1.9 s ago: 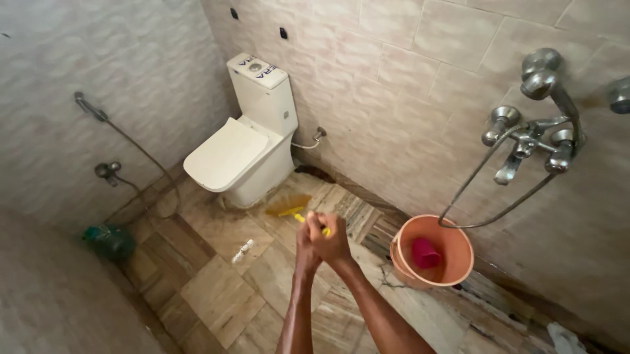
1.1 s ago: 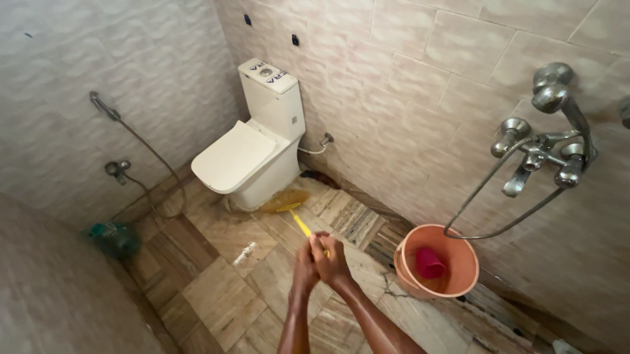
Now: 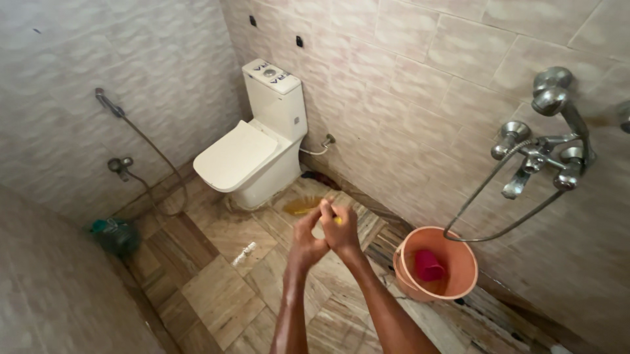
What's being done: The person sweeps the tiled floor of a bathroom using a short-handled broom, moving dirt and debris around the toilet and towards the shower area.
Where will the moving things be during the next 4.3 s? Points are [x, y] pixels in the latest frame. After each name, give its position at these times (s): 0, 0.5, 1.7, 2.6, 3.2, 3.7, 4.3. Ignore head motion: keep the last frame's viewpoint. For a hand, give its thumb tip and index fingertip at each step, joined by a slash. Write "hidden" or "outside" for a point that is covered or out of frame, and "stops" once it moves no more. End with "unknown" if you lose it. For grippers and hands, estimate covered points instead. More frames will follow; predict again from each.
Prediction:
yellow-handled broom: [307, 209] [323, 220] [326, 218] [323, 219] [328, 218] [313, 216] [327, 223]
left hand: [336, 229]/[329, 198] [329, 225]/[325, 213] [344, 231]/[343, 221] [341, 238]/[340, 229] [332, 223]/[326, 214] [331, 241]/[327, 220] [326, 218]/[321, 197]
right hand: [324, 201]/[328, 219] [308, 209]/[315, 221] [331, 224]/[332, 233] [329, 225]/[333, 238] [314, 208]/[316, 216] [322, 238]/[323, 247] [314, 209]/[321, 225]

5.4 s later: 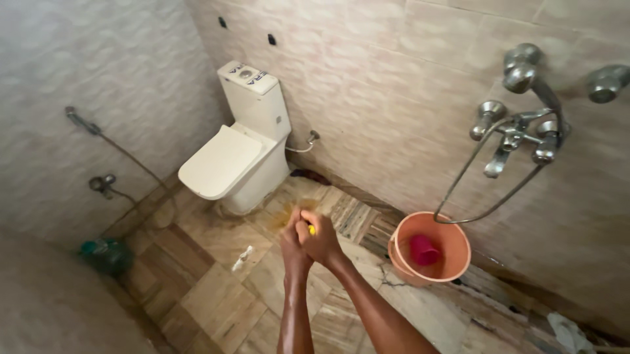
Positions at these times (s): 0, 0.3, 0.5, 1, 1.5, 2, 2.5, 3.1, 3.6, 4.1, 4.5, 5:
yellow-handled broom: [311, 229] [302, 200] [304, 202] [314, 213] [311, 200] [316, 206] [297, 206] [290, 226] [291, 213] [299, 212] [304, 205] [298, 207]
left hand: [316, 225]/[309, 212] [313, 225]/[304, 213] [314, 202]/[302, 185] [316, 212]/[312, 205] [318, 204]/[302, 176] [316, 205]/[311, 194] [325, 224]/[317, 215] [332, 232]/[330, 231] [338, 208]/[337, 198] [319, 236]/[320, 219] [309, 196]/[304, 184] [320, 221]/[319, 215]
right hand: [300, 223]/[304, 227] [298, 217]/[300, 221] [294, 197]/[296, 200] [306, 208]/[302, 207] [305, 186]/[301, 193] [307, 191]/[306, 198] [315, 212]/[316, 221] [325, 228]/[324, 237] [331, 191]/[329, 205] [315, 226]/[314, 235] [296, 193]/[296, 200] [312, 217]/[315, 223]

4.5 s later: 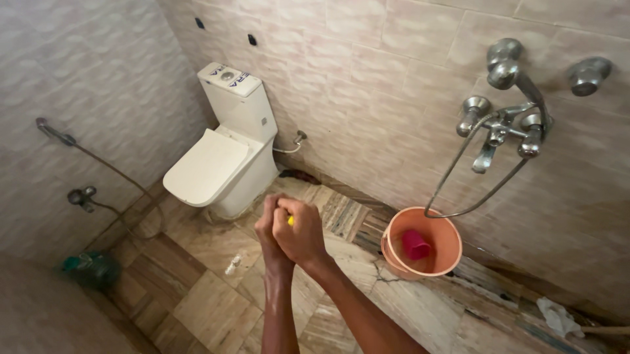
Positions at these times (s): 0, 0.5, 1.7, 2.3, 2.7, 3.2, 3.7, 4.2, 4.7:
yellow-handled broom: [290, 220] [285, 220] [306, 222] [293, 237] [299, 230] [299, 228] [300, 226] [300, 225] [297, 240]
left hand: [295, 210]/[289, 198] [309, 232]/[307, 226] [293, 239]/[285, 228] [300, 239]/[293, 217] [309, 260]/[303, 236] [318, 232]/[306, 214] [316, 235]/[307, 221] [317, 252]/[316, 234] [318, 228]/[312, 207]
right hand: [281, 208]/[283, 214] [300, 229]/[304, 235] [270, 236]/[275, 241] [275, 233]/[286, 245] [296, 261]/[301, 267] [296, 223]/[300, 237] [302, 231]/[305, 240] [307, 249]/[309, 259] [298, 217]/[305, 233]

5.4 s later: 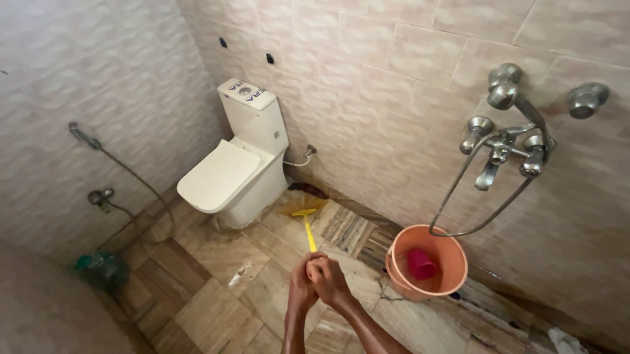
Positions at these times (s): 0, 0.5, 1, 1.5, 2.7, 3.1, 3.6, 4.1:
yellow-handled broom: [309, 233] [308, 233] [306, 227] [315, 245] [316, 250] [287, 253] [320, 253] [290, 259]
left hand: [328, 274]/[323, 257] [320, 232]/[314, 217] [327, 250]/[322, 237] [316, 264]/[315, 267] [335, 285]/[340, 297] [321, 282]/[324, 293] [324, 286]/[324, 296] [322, 287]/[328, 292]
right hand: [310, 267]/[314, 277] [302, 216]/[312, 238] [321, 243]/[320, 251] [334, 283]/[336, 283] [336, 287]/[335, 300] [325, 286]/[330, 292] [324, 288]/[325, 296] [321, 290]/[325, 294]

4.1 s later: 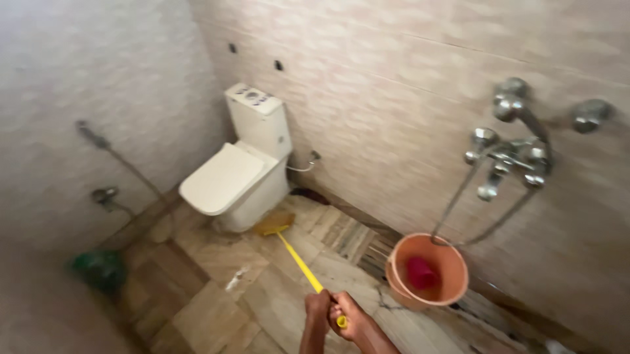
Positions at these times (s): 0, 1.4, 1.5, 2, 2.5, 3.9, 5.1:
yellow-handled broom: [298, 261] [326, 251] [314, 257] [274, 279] [332, 249] [327, 253] [318, 252]
left hand: [328, 290]/[335, 296] [333, 289]/[337, 302] [327, 294]/[332, 305] [320, 297]/[326, 304] [342, 282]/[343, 296] [330, 282]/[335, 294] [325, 287]/[334, 296]
right hand: [327, 293]/[331, 298] [335, 294]/[334, 304] [327, 298]/[329, 311] [323, 304]/[326, 309] [341, 289]/[340, 299] [331, 285]/[330, 294] [329, 282]/[329, 289]

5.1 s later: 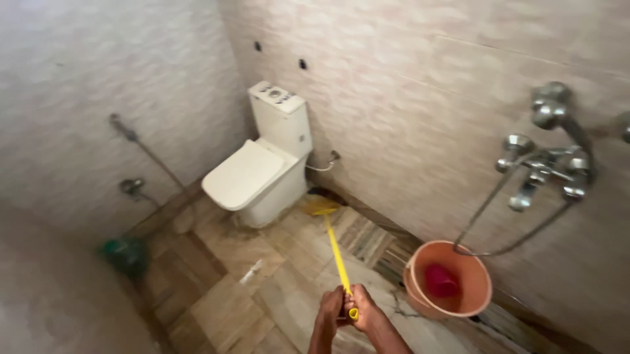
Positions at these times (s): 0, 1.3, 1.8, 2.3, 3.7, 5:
left hand: [341, 287]/[349, 297] [329, 264]/[346, 274] [349, 293]/[352, 305] [350, 289]/[356, 303] [352, 299]/[356, 313] [346, 281]/[345, 289]
right hand: [345, 283]/[344, 290] [349, 271]/[347, 274] [351, 297]/[352, 304] [354, 292]/[353, 302] [349, 299]/[345, 314] [340, 283]/[342, 290]

